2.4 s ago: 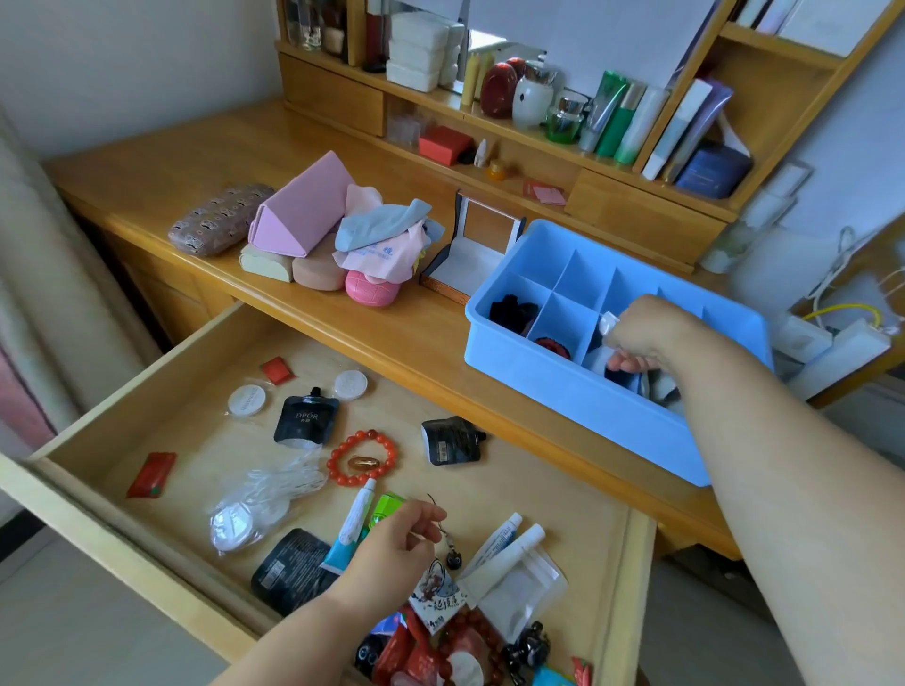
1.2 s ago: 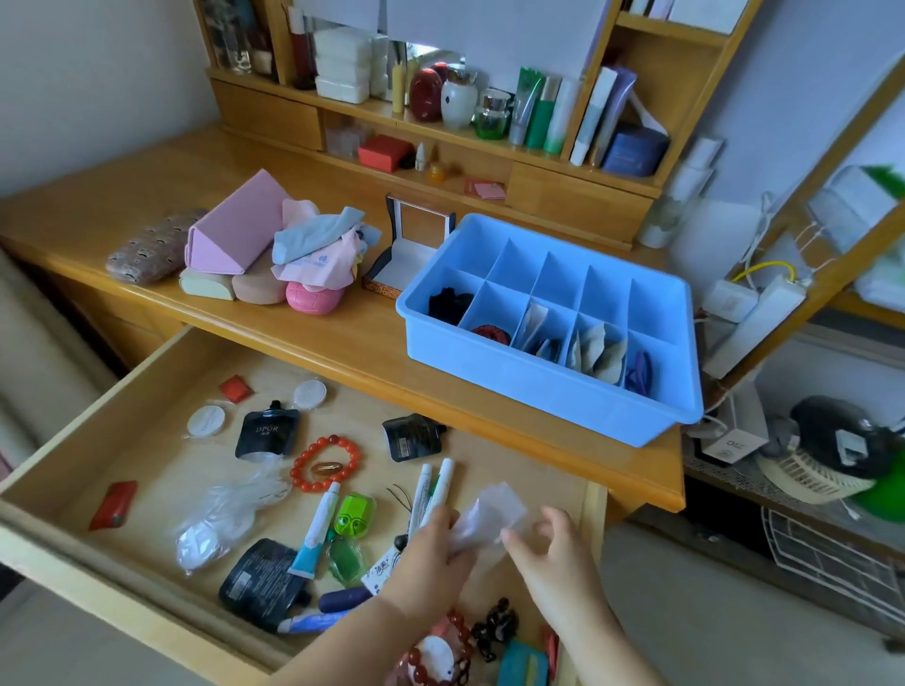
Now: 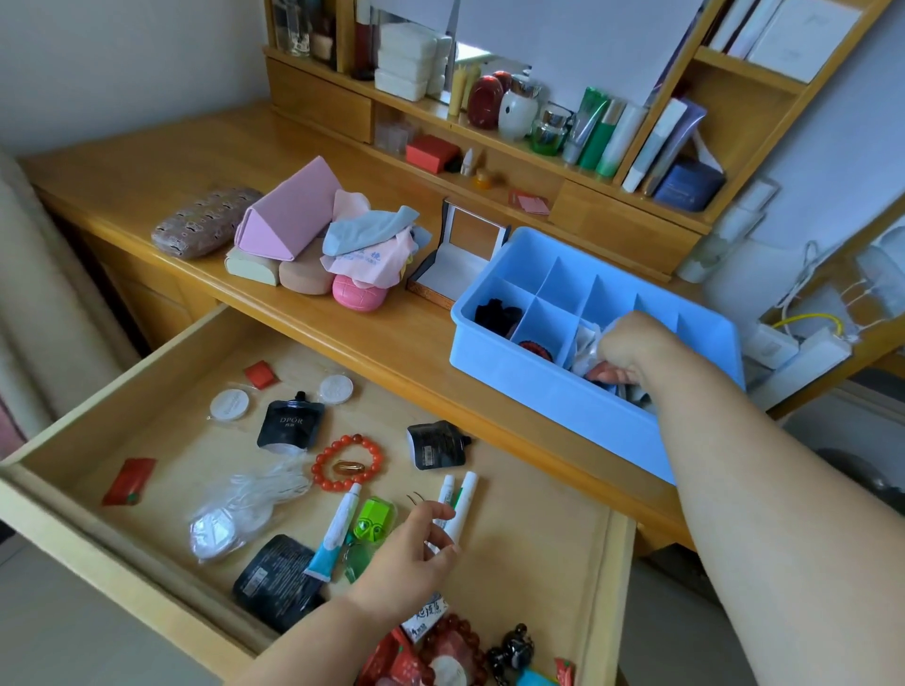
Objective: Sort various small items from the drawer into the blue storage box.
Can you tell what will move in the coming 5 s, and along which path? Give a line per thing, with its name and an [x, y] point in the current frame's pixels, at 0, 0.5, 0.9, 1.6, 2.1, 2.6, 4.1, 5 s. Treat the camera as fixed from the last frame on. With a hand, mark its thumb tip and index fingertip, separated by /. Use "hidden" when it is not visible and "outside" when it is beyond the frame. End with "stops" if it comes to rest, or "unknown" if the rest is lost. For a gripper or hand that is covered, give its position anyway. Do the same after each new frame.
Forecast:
small clear zip bag: [587, 347] [585, 347] [583, 352] [595, 349] [592, 345] [607, 357] [588, 359] [588, 359]
square illustrated white packet: [424, 617] [424, 617] [424, 617] [424, 617] [424, 617] [424, 617] [434, 568] [436, 586]
left hand: [455, 544]/[456, 516] [457, 568]/[462, 528] [451, 564]/[462, 530] [592, 371]/[600, 347] [625, 381]/[609, 374] [610, 414]/[609, 377] [428, 553]/[407, 553] [486, 312]/[485, 295]
right hand: [599, 358]/[595, 362] [600, 353]/[603, 357] [596, 359]/[595, 366] [624, 370]/[587, 356] [597, 343]/[594, 351] [619, 357]/[613, 381] [494, 550]/[488, 523] [604, 457]/[629, 404]

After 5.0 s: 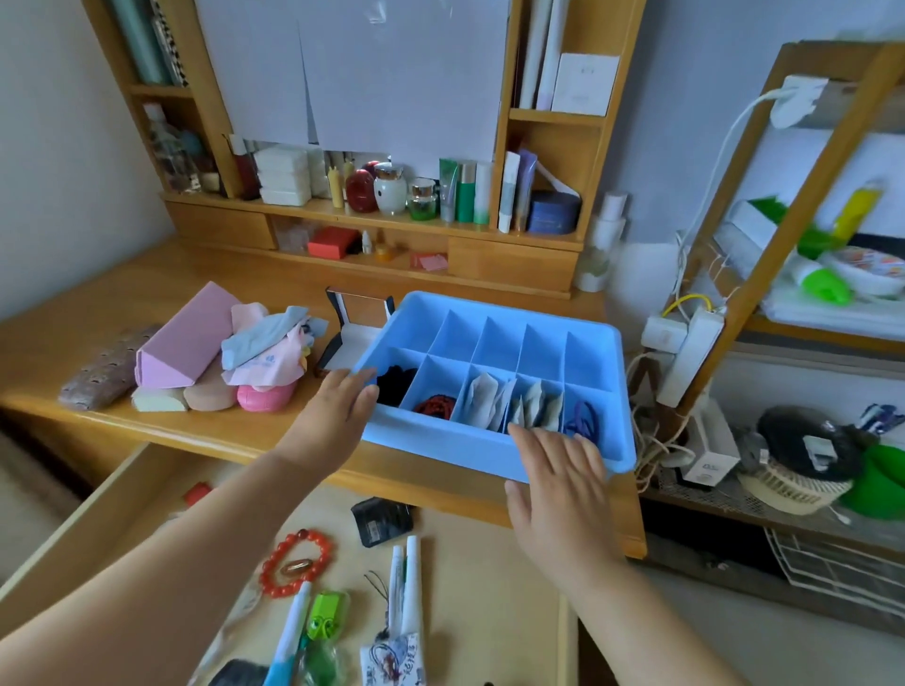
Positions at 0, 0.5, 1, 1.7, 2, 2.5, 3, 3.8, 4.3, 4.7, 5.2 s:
lime green sharpener: [327, 615] [331, 618] [460, 516] [590, 433] stops
navy oblong case: outside outside outside outside outside outside [331, 659] [594, 412] hidden hidden hidden
translucent green oval piece: [321, 663] [321, 663] [316, 672] outside [310, 628] [299, 633] stops
dark red bead bracelet: outside outside outside outside outside outside [453, 676] [438, 676] [438, 676] [445, 683] outside
square illustrated white packet: [392, 662] [392, 662] [392, 662] [392, 662] [392, 662] [392, 662] [392, 662] [392, 662] [392, 662] [415, 629] [383, 647]
left hand: [371, 385]/[374, 368] [321, 630]/[349, 570] [405, 598]/[387, 535] [290, 681]/[343, 644] [318, 632]/[321, 581] outside [329, 678]/[336, 655] [289, 612]/[301, 592] outside [328, 685]/outside [257, 626]/[267, 580]
right hand: [509, 490]/[516, 434] [408, 636]/[393, 608] [453, 520]/[465, 480] [506, 503]/[506, 474] [420, 669]/[406, 660] outside [451, 667]/[437, 662] [579, 396]/[584, 393] outside [427, 680]/[414, 668] [465, 663]/[444, 629]

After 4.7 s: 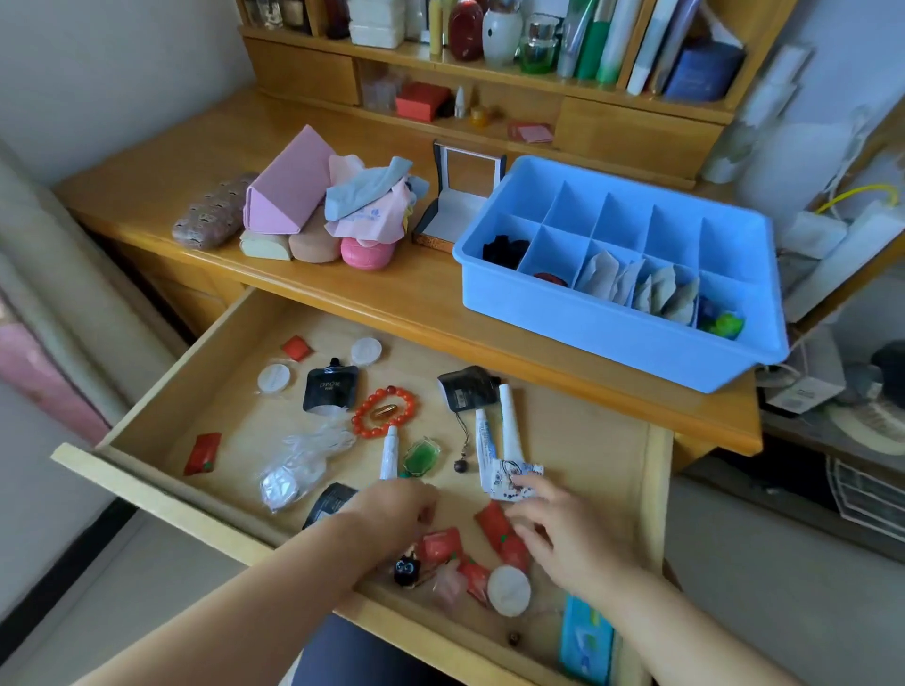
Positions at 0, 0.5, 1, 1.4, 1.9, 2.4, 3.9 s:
white and teal tube: [389, 454] [389, 454] [419, 502] [443, 485] stops
blue ointment tube: [414, 539] [411, 518] stops
clear bag of white floss picks: [317, 444] [317, 444] [317, 444] [347, 459] [319, 380] [290, 385] [301, 408]
left hand: [422, 513]/[429, 516] [360, 459]/[366, 424] [401, 493]/[436, 485] [343, 495]/[358, 425] [316, 390]/[312, 375] [302, 396]/[278, 384] [426, 463]/[436, 464]
right hand: [516, 523]/[502, 513] [550, 517]/[531, 487] [450, 504]/[433, 479] [434, 568]/[432, 528] [471, 512]/[450, 470] [553, 490]/[542, 464] [580, 448]/[566, 432]

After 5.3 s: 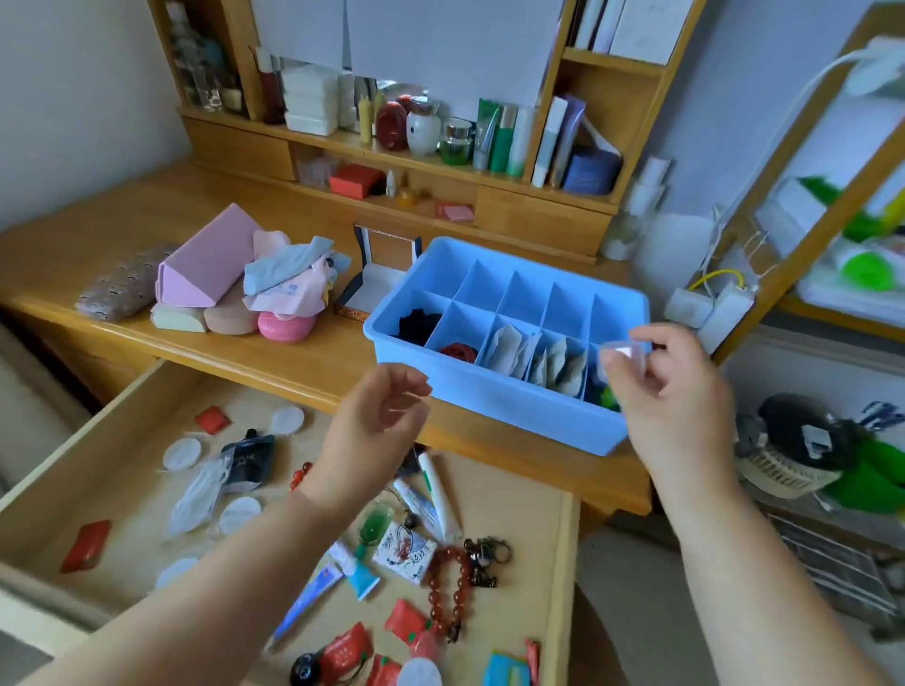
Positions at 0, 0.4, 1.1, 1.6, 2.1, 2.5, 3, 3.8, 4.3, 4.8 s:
blue compartment storage box: [512, 339] [512, 339] [557, 385] [526, 375] [577, 354] [548, 355] [518, 350] [514, 356] stops
dark red bead bracelet: [450, 591] [450, 591] [450, 591] [450, 591] [450, 591] [450, 591] [450, 591] [457, 603] [287, 521] [291, 525]
black bear keychain: [482, 560] [482, 560] [482, 560] [482, 560] [482, 560] [482, 560] [482, 560] [482, 603] [482, 581] [619, 346]
left hand: [421, 406]/[424, 386] [363, 310]/[364, 324] [434, 413]/[433, 426] [439, 335]/[442, 346] [502, 375]/[511, 384] [457, 341]/[448, 347] [436, 361]/[435, 370] [441, 556]/[444, 539] [288, 511]/[300, 501] [332, 509]/[345, 485]
right hand: [611, 349]/[623, 336] [607, 400]/[592, 401] [632, 420]/[645, 407] [624, 366]/[626, 363] [536, 438]/[552, 433] [588, 435]/[585, 415] [581, 432]/[577, 420] [466, 621]/[478, 583] [457, 529]/[460, 573] [602, 350]/[606, 315]

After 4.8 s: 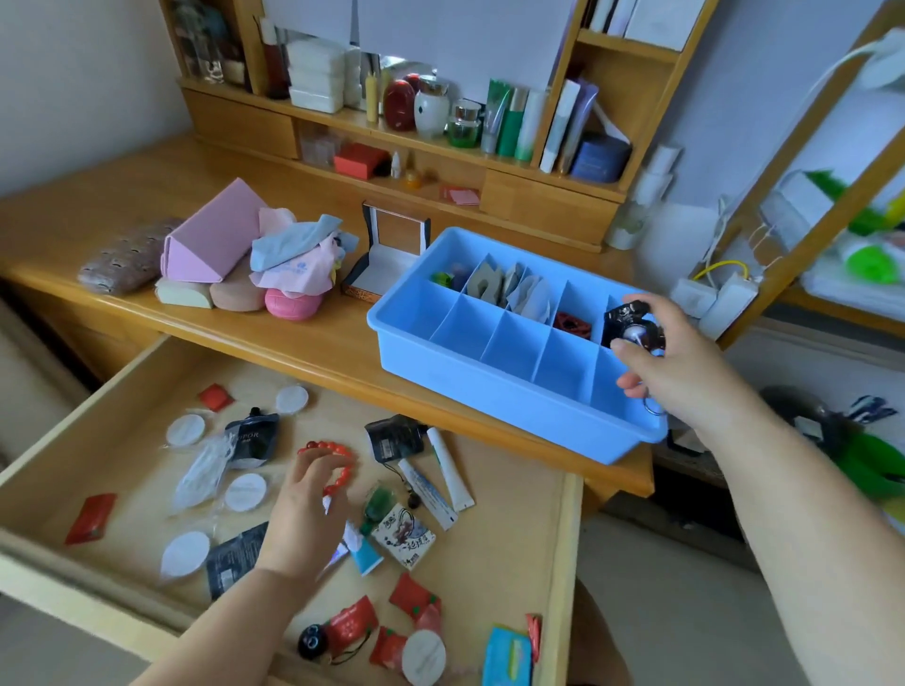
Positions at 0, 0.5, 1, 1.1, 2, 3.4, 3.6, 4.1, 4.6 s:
black bear keychain: [632, 328] [596, 373] hidden hidden hidden [601, 400] stops
round black face charm: [312, 642] [312, 642] [324, 624] [326, 621] [656, 320] [595, 391] stops
dark bead on a cord: [413, 501] [413, 501] [413, 501] [413, 501] [413, 501] [455, 496] [512, 450] [604, 376] hidden
large black spout pouch: [236, 560] [236, 560] [236, 560] [236, 560] [236, 560] [236, 560] [236, 560] [236, 560] [259, 559]
left hand: [338, 487]/[351, 464] [332, 534]/[336, 540] [324, 652]/[315, 615] [328, 631]/[327, 602] [354, 514]/[362, 496] [467, 492]/[462, 491] [468, 473]/[472, 456] [336, 499]/[350, 489] [256, 588]/[245, 523]
right hand: [613, 334]/[618, 298] [598, 395]/[613, 387] [602, 357]/[598, 350] [530, 430]/[525, 424] [660, 309]/[658, 311] [455, 478]/[437, 472] [494, 446]/[477, 450] [599, 383]/[598, 369] [401, 520]/[393, 507]

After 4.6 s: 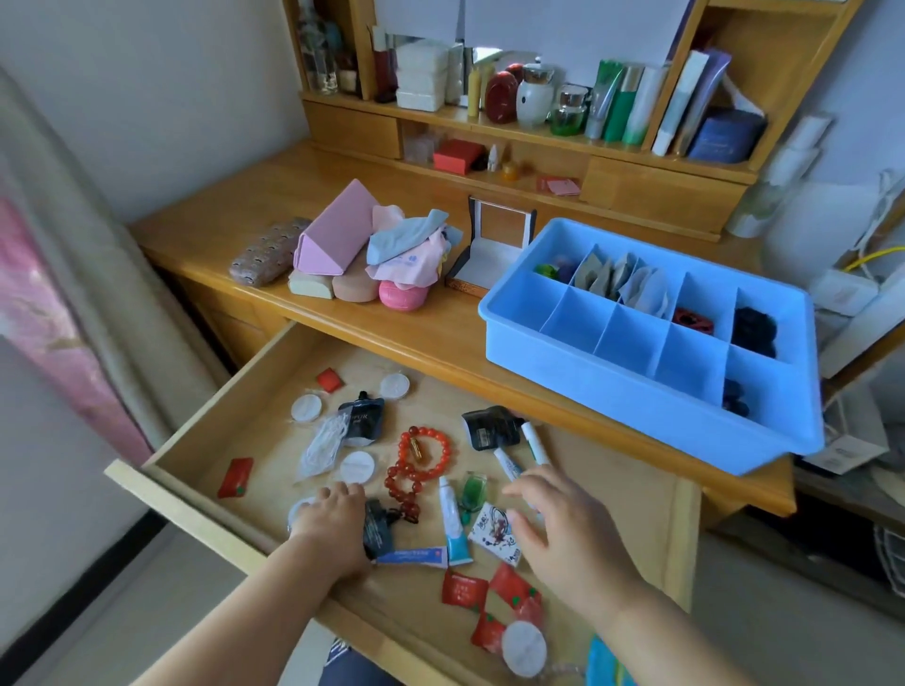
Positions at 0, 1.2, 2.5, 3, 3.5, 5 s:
large black spout pouch: [373, 529] [697, 364] [702, 367] [682, 373] [677, 371] [682, 362]
crumpled black spout pouch: [492, 427] [492, 427] [672, 353] [682, 381] [688, 382] hidden
black spout pouch with lettering: [362, 420] [362, 420] [362, 420] [362, 420] [366, 403] [687, 359]
left hand: [368, 556]/[357, 495] [434, 452]/[438, 441] [676, 367]/[660, 333] [564, 432]/[559, 429] [360, 415]/[358, 406] [606, 357]/[603, 328]
right hand: [510, 509]/[501, 496] [677, 374]/[692, 334] [719, 372]/[712, 331] [704, 365]/[678, 352] [711, 356]/[680, 346] [673, 352]/[673, 338]

